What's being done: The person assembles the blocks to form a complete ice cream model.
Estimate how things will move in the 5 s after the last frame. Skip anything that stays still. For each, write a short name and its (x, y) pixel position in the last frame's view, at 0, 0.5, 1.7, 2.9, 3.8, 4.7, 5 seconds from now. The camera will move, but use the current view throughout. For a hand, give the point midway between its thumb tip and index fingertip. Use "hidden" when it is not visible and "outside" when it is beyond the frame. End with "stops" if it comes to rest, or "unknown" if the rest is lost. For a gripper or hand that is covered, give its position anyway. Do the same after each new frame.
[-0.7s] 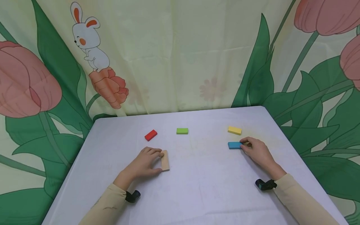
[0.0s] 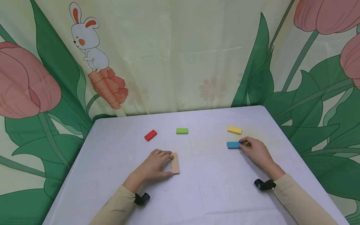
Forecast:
long plain wooden block: (175, 163) (183, 166) (196, 168) stops
blue block: (234, 145) (232, 145) (226, 145) (214, 146) (202, 148) (195, 150) (195, 150)
left hand: (174, 166) (182, 169) (195, 172) (193, 160) (193, 153) stops
right hand: (243, 145) (241, 145) (235, 145) (222, 145) (209, 146) (202, 148) (201, 148)

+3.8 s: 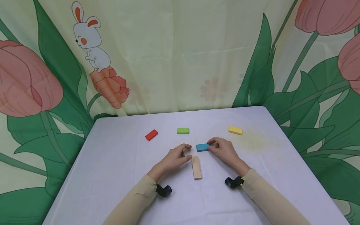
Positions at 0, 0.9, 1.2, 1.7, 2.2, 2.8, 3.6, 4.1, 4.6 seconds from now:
blue block: (203, 148) (196, 149) (195, 150) (194, 150) (194, 151) (194, 153) stops
right hand: (210, 146) (203, 148) (202, 148) (201, 149) (200, 150) (200, 152) stops

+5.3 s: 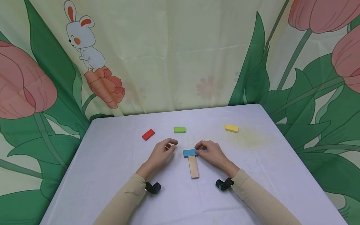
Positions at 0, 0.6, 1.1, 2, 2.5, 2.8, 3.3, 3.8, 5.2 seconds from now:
red block: (148, 134) (148, 134) (148, 134) (148, 134) (148, 134) (149, 135) (152, 137) (158, 138) (172, 139)
left hand: (178, 145) (159, 137) (148, 135) (144, 135) (145, 137) (145, 137) (148, 139) (154, 139) (168, 140)

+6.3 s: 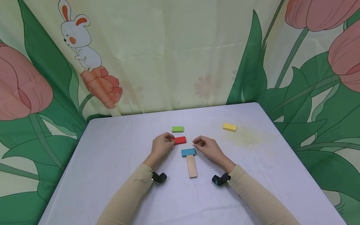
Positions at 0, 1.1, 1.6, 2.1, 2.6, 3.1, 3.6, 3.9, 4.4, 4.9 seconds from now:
red block: (179, 141) (184, 141) (185, 142) (187, 145) stops
left hand: (176, 140) (178, 137) (178, 139) (180, 141) (180, 143) (181, 144) (180, 144) (181, 144) (181, 141) (179, 133)

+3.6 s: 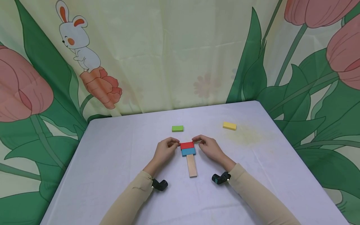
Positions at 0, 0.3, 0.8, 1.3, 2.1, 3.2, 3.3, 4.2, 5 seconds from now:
green block: (178, 128) (178, 128) (178, 128) (178, 128) (178, 129) (181, 131) (182, 132) (185, 135) (185, 135)
left hand: (180, 144) (180, 144) (180, 141) (178, 132) (174, 127) (178, 131) (178, 131) (177, 132) (180, 137)

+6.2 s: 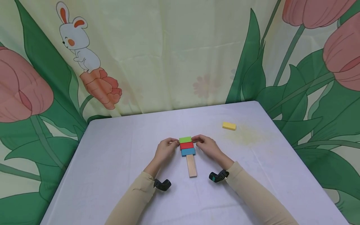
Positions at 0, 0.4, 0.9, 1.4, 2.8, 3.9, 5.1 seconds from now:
yellow block: (229, 126) (229, 126) (229, 126) (229, 126) (229, 126) (229, 125) (218, 126)
left hand: (179, 142) (180, 143) (180, 143) (181, 143) (194, 157) (193, 157) unknown
right hand: (196, 141) (196, 142) (197, 142) (197, 141) (212, 131) (233, 126) (224, 127)

